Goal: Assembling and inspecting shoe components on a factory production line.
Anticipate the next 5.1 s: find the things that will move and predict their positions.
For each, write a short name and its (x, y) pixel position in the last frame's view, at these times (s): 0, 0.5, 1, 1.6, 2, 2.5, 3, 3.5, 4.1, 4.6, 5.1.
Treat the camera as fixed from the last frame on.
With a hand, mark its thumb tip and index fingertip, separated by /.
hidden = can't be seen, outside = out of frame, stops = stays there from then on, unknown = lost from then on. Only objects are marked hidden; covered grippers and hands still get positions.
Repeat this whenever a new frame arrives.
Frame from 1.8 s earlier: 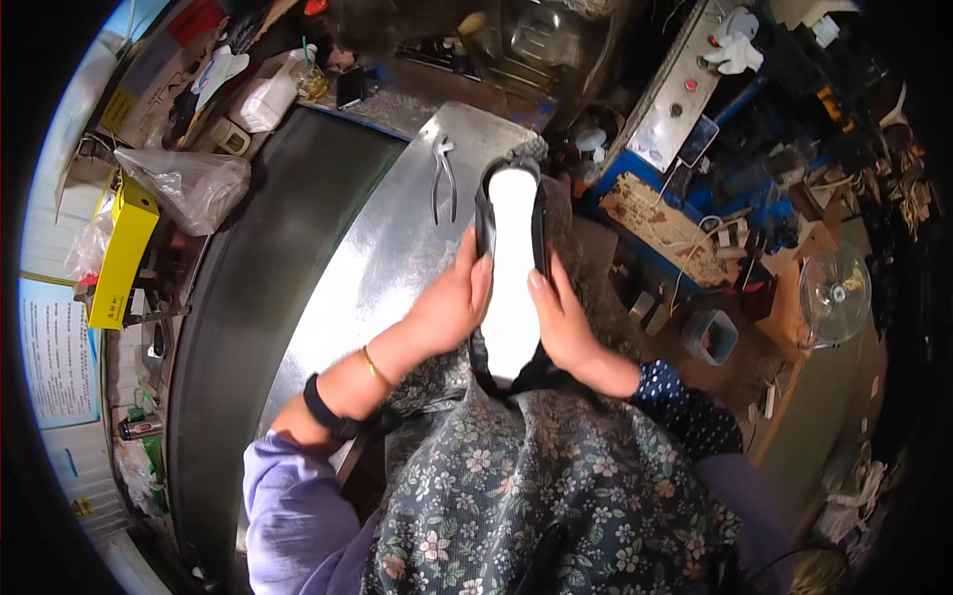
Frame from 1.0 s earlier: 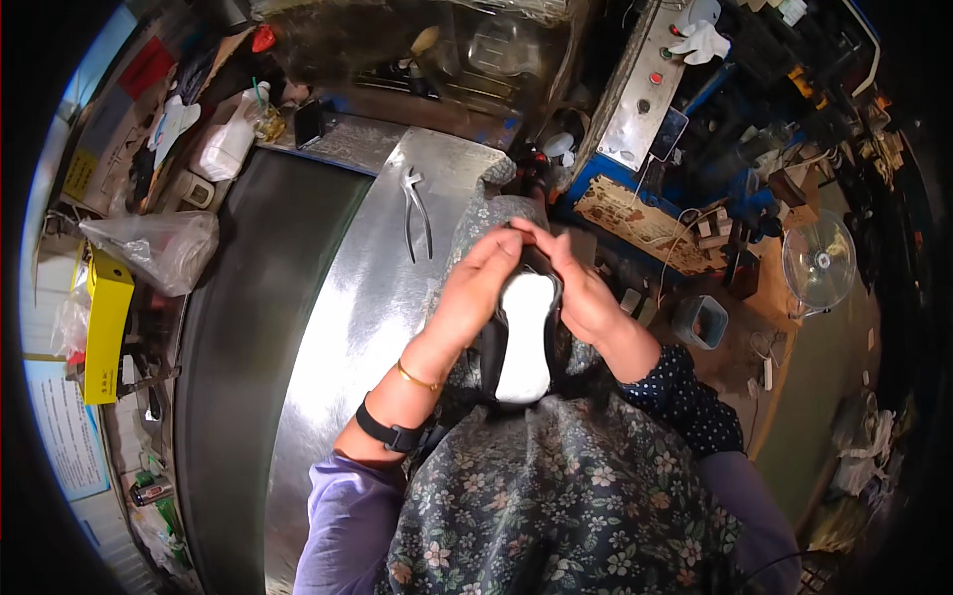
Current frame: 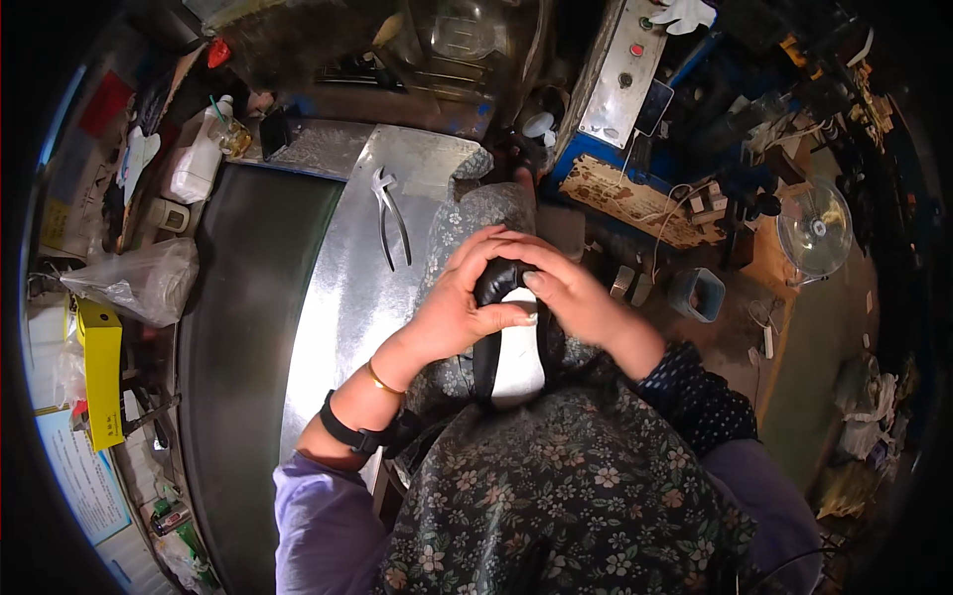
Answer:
black shoe on a last with white insole: (515, 330) (576, 327) (542, 286) (405, 76) stops
left hand: (530, 324)/(519, 248) (630, 424)/(649, 333) (378, 233)/(361, 216) (382, 244)/(367, 224) (380, 243)/(365, 221) (381, 272)/(364, 252) (378, 280)/(361, 261) (375, 281)/(359, 262) (373, 279)/(356, 263) (377, 281)/(360, 264) (380, 281)/(362, 262)
right hand: (522, 286)/(498, 250) (649, 294)/(607, 256) (636, 293)/(610, 261) (417, 132)/(418, 113) (466, 344)/(450, 319) (467, 345)/(451, 326) (464, 345)/(448, 330) (465, 345)/(450, 331) (464, 337)/(450, 324) stops

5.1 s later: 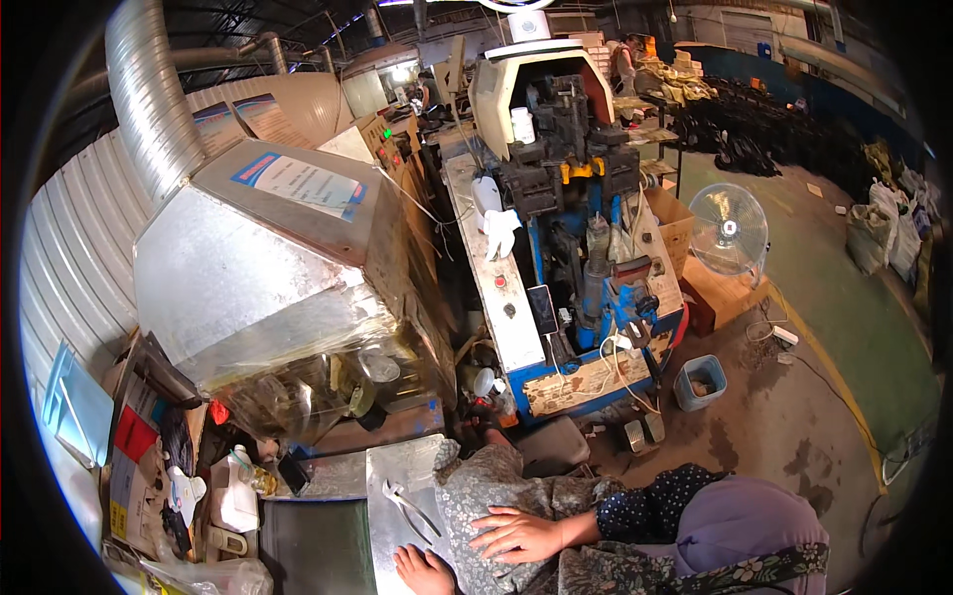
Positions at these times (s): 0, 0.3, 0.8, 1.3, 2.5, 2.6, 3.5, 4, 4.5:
black shoe on a last with white insole: hidden hidden hidden hidden hidden hidden outside (524, 556) (531, 532)
right hand: (502, 560)/(487, 557) (502, 561)/(487, 558) (501, 560)/(486, 558) (508, 558)/(493, 557) (514, 534)/(505, 530) (514, 534)/(505, 529) (493, 551)/(477, 544) (489, 534)/(466, 517) (536, 510)/(536, 509)

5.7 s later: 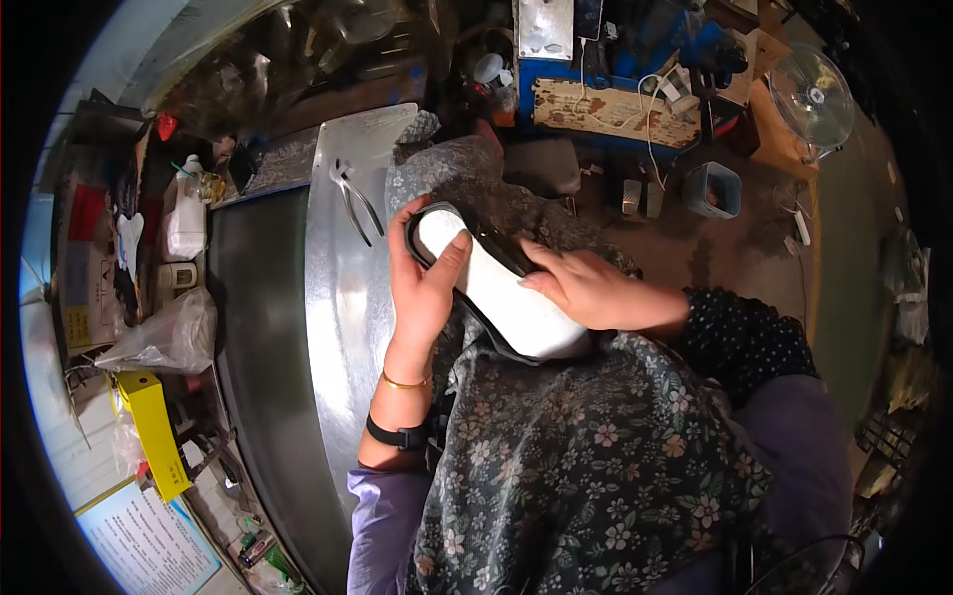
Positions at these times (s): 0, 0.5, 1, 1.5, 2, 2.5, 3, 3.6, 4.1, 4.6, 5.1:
black shoe on a last with white insole: (496, 286) (423, 292) (432, 264) (432, 294) (421, 303) (397, 304) (419, 312) (580, 277) (400, 72) (368, 75) (368, 75)
left hand: (462, 241)/(428, 206) (371, 262)/(379, 286) (411, 319)/(407, 321) (341, 207)/(388, 182) (385, 261)/(387, 246) (389, 271)/(370, 234) (409, 286)/(369, 229) (434, 215)/(424, 196) (380, 229)/(357, 219) (387, 229)/(358, 217) (374, 229)/(349, 217)
right hand: (528, 284)/(524, 252) (433, 308)/(440, 235) (443, 282)/(450, 222) (455, 240)/(443, 201) (402, 263)/(362, 249) (371, 245)/(341, 255) (407, 269)/(354, 227) (663, 222)/(638, 223) (415, 75)/(432, 32) (360, 110)/(355, 80) (334, 535)/outside

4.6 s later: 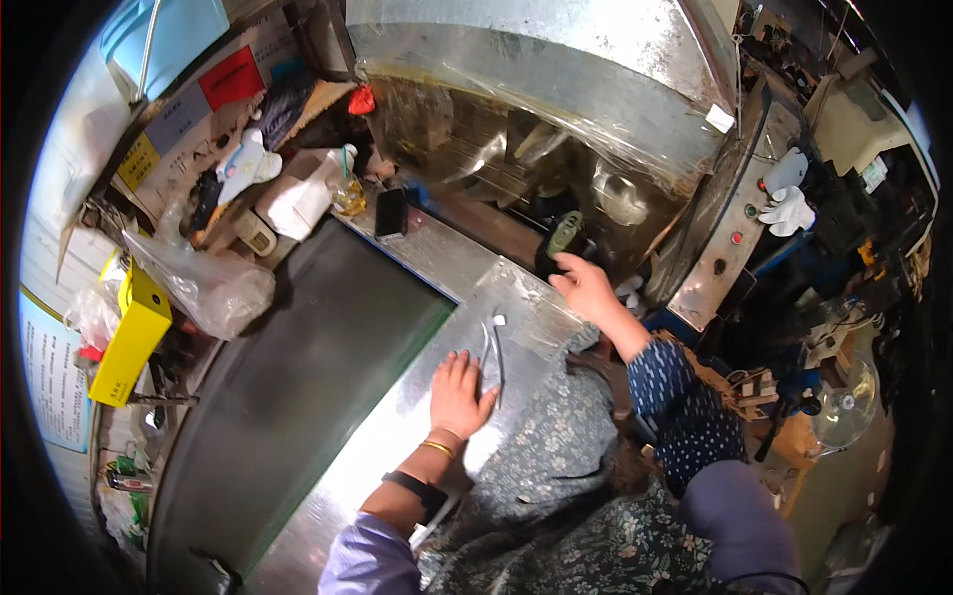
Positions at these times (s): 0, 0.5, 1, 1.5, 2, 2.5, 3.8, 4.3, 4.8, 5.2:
black shoe on a last with white insole: hidden hidden hidden hidden hidden hidden (218, 561) (225, 559) (245, 526) (468, 582)
left hand: (493, 391)/(474, 361) (480, 380)/(465, 353) (477, 373)/(462, 348) (469, 371)/(457, 347) (463, 376)/(453, 351) (463, 371)/(450, 349) (238, 562)/(236, 579) (226, 569)/(233, 575) (234, 536)/(242, 537) outside
right hand: (550, 282)/(560, 249) outside unknown

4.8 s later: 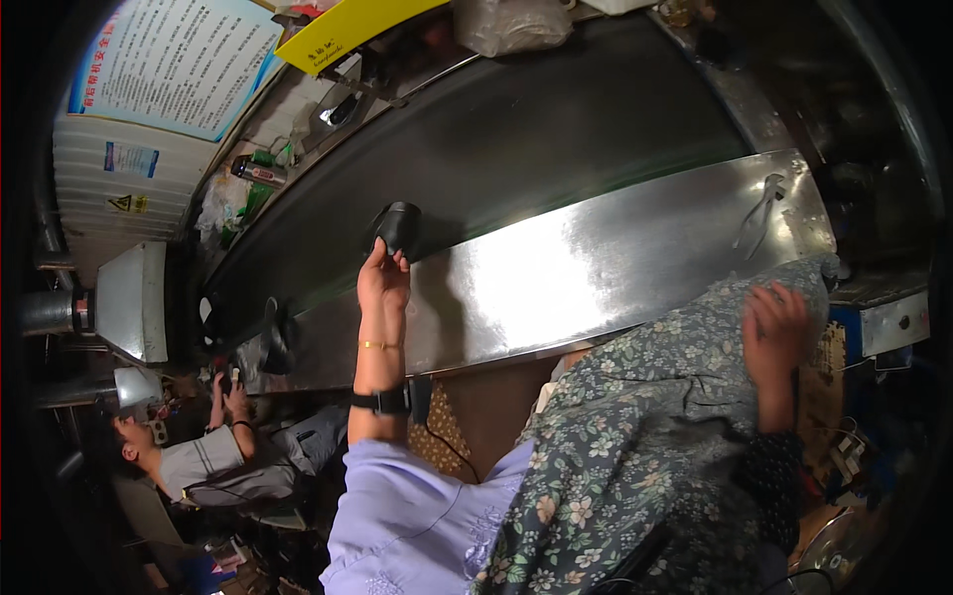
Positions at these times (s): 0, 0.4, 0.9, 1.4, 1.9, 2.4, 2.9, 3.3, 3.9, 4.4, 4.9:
black shoe on a last with white insole: (396, 232) (827, 351) (775, 402) (772, 382) (755, 389) (760, 376) (744, 356) (753, 361) (757, 395) (761, 393) (764, 383)
left hand: (376, 237)/(383, 242) (727, 410)/(776, 405) (794, 384)/(830, 334) (792, 354)/(817, 295) (786, 363)/(795, 319) (780, 343)/(789, 305) (763, 304)/(737, 303) (740, 349)/(740, 313) (817, 328)/(812, 324) (797, 353)/(806, 333) (788, 358)/(800, 330)
right hand: (757, 309)/(760, 296) (729, 383)/(875, 302) (831, 373)/(840, 340) (800, 360)/(810, 333) (789, 367)/(765, 354) (781, 392)/(767, 375) (748, 380)/(786, 354) (756, 389)/(793, 364) (825, 329)/(802, 292) (806, 343)/(800, 324) (797, 354)/(811, 311)

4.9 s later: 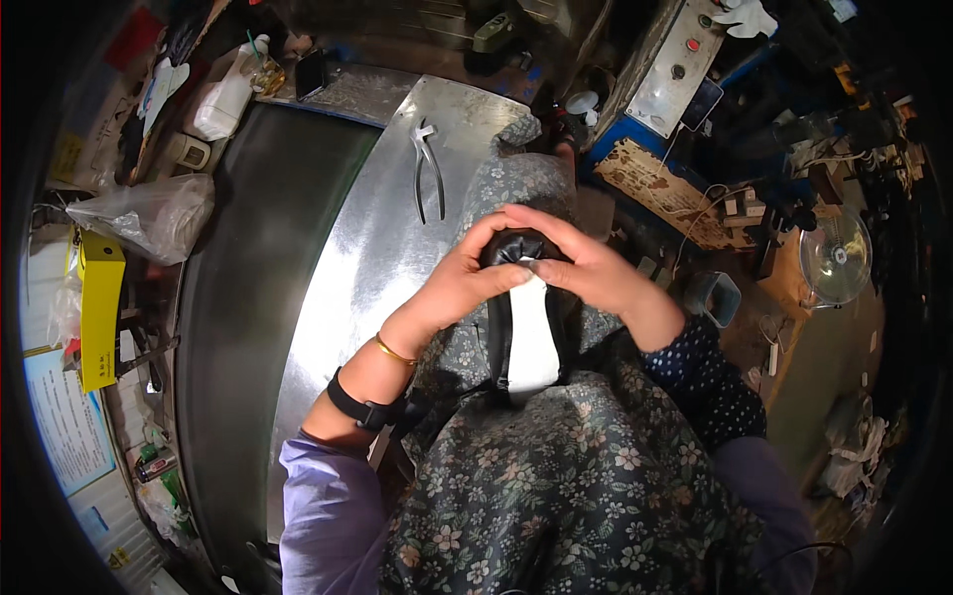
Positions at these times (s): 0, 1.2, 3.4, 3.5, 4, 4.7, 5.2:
black shoe on a last with white insole: (527, 312) (440, 58) hidden hidden hidden hidden hidden
left hand: (527, 269)/(527, 226) (407, 222)/(395, 200) (568, 258)/(575, 216) (571, 227)/(572, 188) (602, 307)/(625, 283) (632, 363)/(651, 358) (635, 366)/(646, 354)
right hand: (528, 259)/(505, 210) (453, 52)/(465, 38) (680, 256)/(691, 246) (737, 260)/(768, 255) (725, 239)/(734, 251) (715, 236)/(715, 238) (716, 231)/(715, 232)

